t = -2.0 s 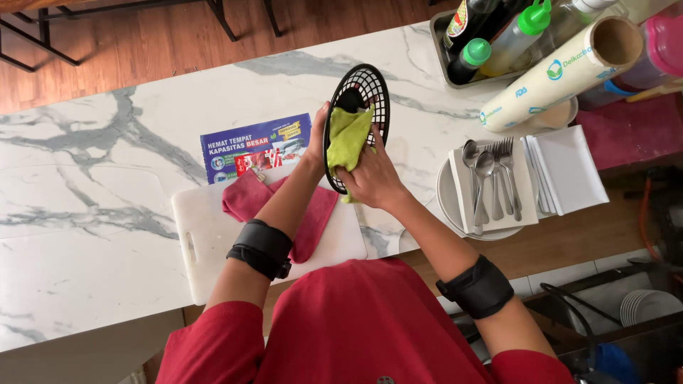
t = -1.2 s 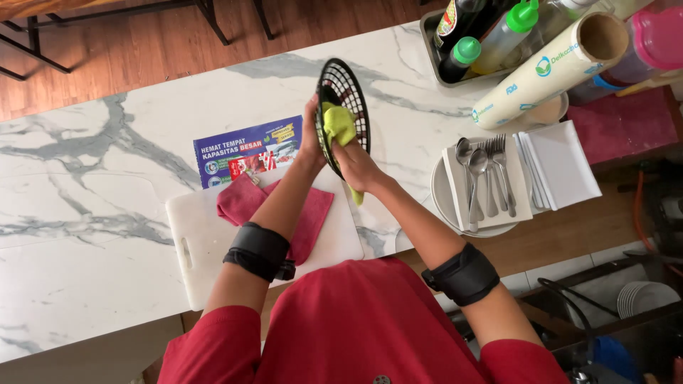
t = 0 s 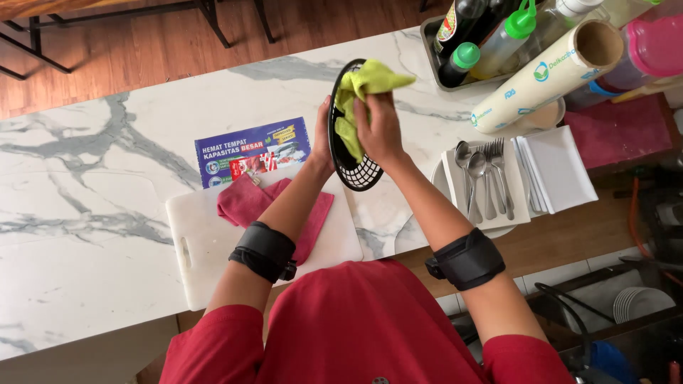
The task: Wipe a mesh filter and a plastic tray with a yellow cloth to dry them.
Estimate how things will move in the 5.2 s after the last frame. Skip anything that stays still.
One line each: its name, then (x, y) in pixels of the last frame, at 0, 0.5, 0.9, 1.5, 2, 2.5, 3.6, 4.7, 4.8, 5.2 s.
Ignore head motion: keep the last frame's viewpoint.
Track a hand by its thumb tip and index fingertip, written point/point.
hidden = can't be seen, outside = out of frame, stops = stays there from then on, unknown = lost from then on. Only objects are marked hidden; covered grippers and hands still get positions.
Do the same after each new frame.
black oval mesh basket: (355, 128) (338, 119) (340, 121) (353, 122) (339, 112) (356, 130) (343, 121) (414, 131) (424, 134) (437, 127)
yellow-green cloth: (363, 91) (336, 140) (346, 145) (346, 117) (347, 155) (345, 135) (388, 127) (382, 187) (385, 178) (390, 160)
left hand: (326, 98)/(357, 94) (301, 97)/(335, 87) (305, 97)/(339, 90) (319, 97)/(351, 98) (310, 91)/(338, 86) (331, 105)/(361, 109) (317, 98)/(345, 99) (329, 118)/(332, 112) (331, 119)/(337, 113) (326, 133)/(331, 124)
right hand: (356, 103)/(358, 96) (331, 161)/(334, 154) (357, 144)/(345, 149) (342, 131)/(337, 136) (360, 172)/(344, 161) (357, 147)/(353, 135) (384, 133)/(383, 121) (398, 162)/(392, 164) (407, 158)/(399, 163) (420, 144)/(410, 152)

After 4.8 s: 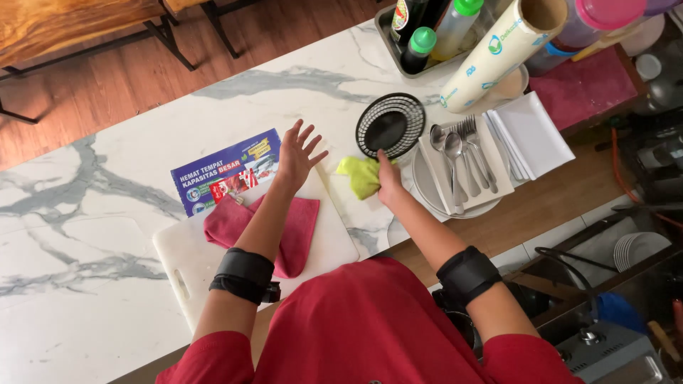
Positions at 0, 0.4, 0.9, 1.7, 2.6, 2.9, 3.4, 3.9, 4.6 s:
black oval mesh basket: (390, 126) (401, 116) (384, 123) stops
yellow-green cloth: (361, 175) (363, 157) (339, 183) (335, 202) (473, 213) (509, 201) (498, 179) (506, 152) (524, 119)
white rectangular plastic tray: (531, 134) (531, 134) (531, 134) (531, 134) (531, 134) (531, 134) (531, 134) (555, 140) (572, 127)
left hand: (295, 127)/(301, 120) (292, 142)/(296, 132) (302, 160)/(304, 150) (322, 195)/(330, 193) (433, 207)/(444, 200) (501, 203)/(511, 188) (498, 165)/(501, 160) (507, 141)/(508, 137) (527, 100)/(529, 103)
right hand: (378, 151)/(371, 158) (389, 136)/(380, 145) (345, 176)/(346, 166) (331, 211)/(349, 186) (499, 204)/(480, 189) (523, 192)/(521, 167) (554, 154)/(570, 139) (528, 154)/(541, 143) (551, 139)/(536, 137)

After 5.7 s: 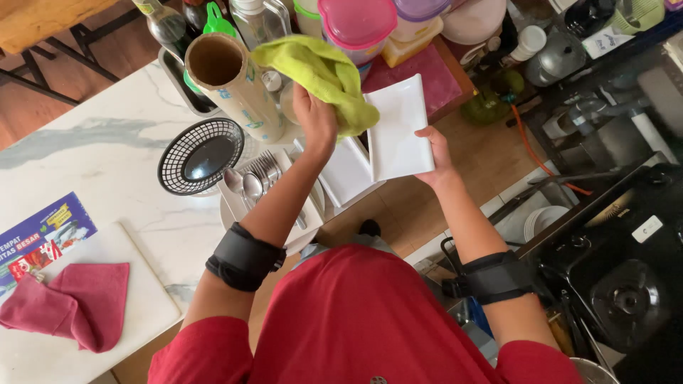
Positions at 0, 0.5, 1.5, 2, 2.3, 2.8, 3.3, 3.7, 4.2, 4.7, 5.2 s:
yellow-green cloth: (322, 78) (351, 102) (374, 127) (386, 132) (383, 117) (377, 111) (391, 137) (367, 102) (341, 94) (350, 118) (366, 116)
white rectangular plastic tray: (397, 128) (396, 132) (373, 134) (386, 109) (374, 127) (373, 133) (395, 116) (372, 137) (374, 141) (375, 115) (380, 117)
left hand: (313, 76)/(320, 69) (329, 83)/(333, 71) (390, 132)/(384, 108) (398, 150)/(402, 120) (396, 130)/(398, 94) (389, 131)/(391, 101) (390, 157)/(401, 116) (367, 116)/(365, 73) (327, 94)/(347, 88) (367, 116)/(377, 113) (391, 141)/(388, 113)
right hand: (417, 131)/(394, 120) (416, 131)/(395, 122) (410, 124)/(381, 120) (431, 105)/(394, 98) (415, 114)/(383, 105) (410, 116)/(378, 107) (435, 105)/(399, 99) (401, 130)/(373, 133) (386, 138)/(378, 129) (388, 115)/(370, 106) (410, 113)/(370, 107)

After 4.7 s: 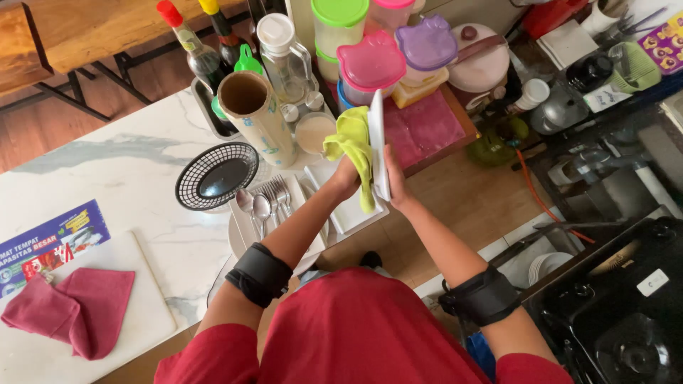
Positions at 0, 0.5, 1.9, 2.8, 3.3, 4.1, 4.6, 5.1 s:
yellow-green cloth: (353, 147) (367, 147) (385, 163) (366, 138) (351, 138) (382, 158) (367, 127) (371, 143)
white rectangular plastic tray: (379, 146) (382, 149) (391, 167) (369, 168) (376, 151) (404, 133) (370, 164) (384, 113)
left hand: (370, 146)/(380, 144) (389, 171)/(388, 145) (406, 188)/(414, 155) (377, 168)/(382, 145) (359, 152)/(360, 136) (405, 182)/(404, 148) (382, 150)/(386, 137) (387, 165)/(385, 143)
right hand: (388, 147)/(373, 137) (407, 146)/(371, 138) (435, 143)/(397, 131) (408, 137)/(368, 129) (403, 131)/(376, 125) (434, 120)/(396, 116) (394, 137)/(362, 133) (406, 100)/(369, 106)

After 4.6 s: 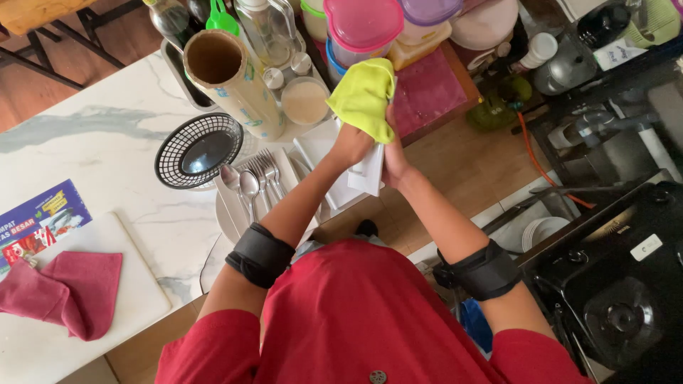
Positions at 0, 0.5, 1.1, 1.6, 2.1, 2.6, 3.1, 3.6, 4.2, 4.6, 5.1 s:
yellow-green cloth: (364, 96) (369, 114) (355, 92) (378, 120) (346, 100) (338, 108) (332, 128) (310, 141) (311, 139) stops
white rectangular plastic tray: (369, 139) (400, 79) (379, 127) (393, 92) (371, 128) (401, 139) (432, 113) (420, 95) (395, 112) stops
white rectangular plastic tray: (331, 163) (331, 163) (331, 163) (331, 163) (331, 163) (331, 163) (331, 163) (331, 163) (331, 163) (331, 163) (318, 186)
left hand: (381, 122)/(385, 107) (386, 139)/(385, 113) (370, 117)/(369, 100) (391, 148)/(391, 127) (366, 127)/(364, 106) (332, 114)/(348, 106) (313, 129)/(332, 120) (293, 143)/(306, 134) (294, 137)/(307, 129) (298, 128)/(312, 122) (298, 131)/(314, 125)
right hand: (395, 108)/(359, 104) (409, 66)/(366, 73) (376, 116)/(361, 109) (386, 109)/(371, 99) (369, 112)/(369, 91) (405, 134)/(406, 120) (437, 123)/(438, 119) (424, 111)/(428, 107) (397, 134)/(410, 122) (353, 158)/(362, 145) (353, 153)/(361, 147)

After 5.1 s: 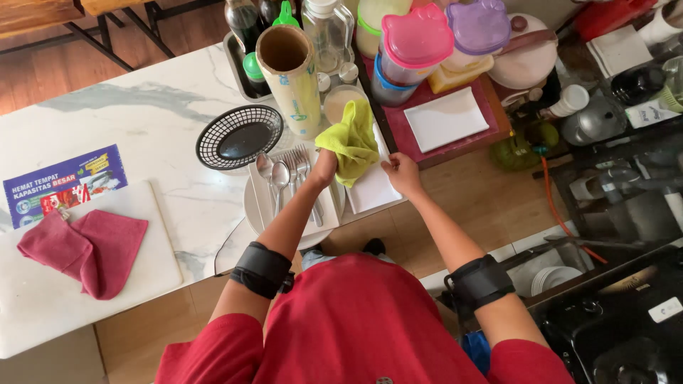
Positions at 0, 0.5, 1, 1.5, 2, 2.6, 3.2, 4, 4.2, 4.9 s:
yellow-green cloth: (350, 141) (349, 134) (362, 130) (354, 132) (377, 128) (411, 159) (391, 127) (397, 144) (385, 135) (356, 146)
white rectangular plastic tray: (369, 171) (376, 174) (412, 160) (450, 139) (404, 142) (441, 121) (413, 152) (417, 143) (407, 157) (401, 143)
left hand: (335, 134)/(350, 132) (333, 124)/(350, 121) (337, 119)/(352, 111) (347, 139)/(348, 123) (394, 149)/(395, 125) (433, 196)/(439, 153) (414, 150)/(414, 113) (416, 169)/(424, 128) (408, 156)/(406, 115) (371, 146)/(383, 136)
right hand: (382, 163)/(390, 158) (397, 167)/(397, 164) (437, 159)/(427, 144) (465, 158)/(451, 136) (416, 140)/(388, 133) (472, 130)/(422, 129) (432, 144)/(397, 133) (443, 136)/(415, 123) (412, 163)/(391, 158) (398, 146)/(421, 128)

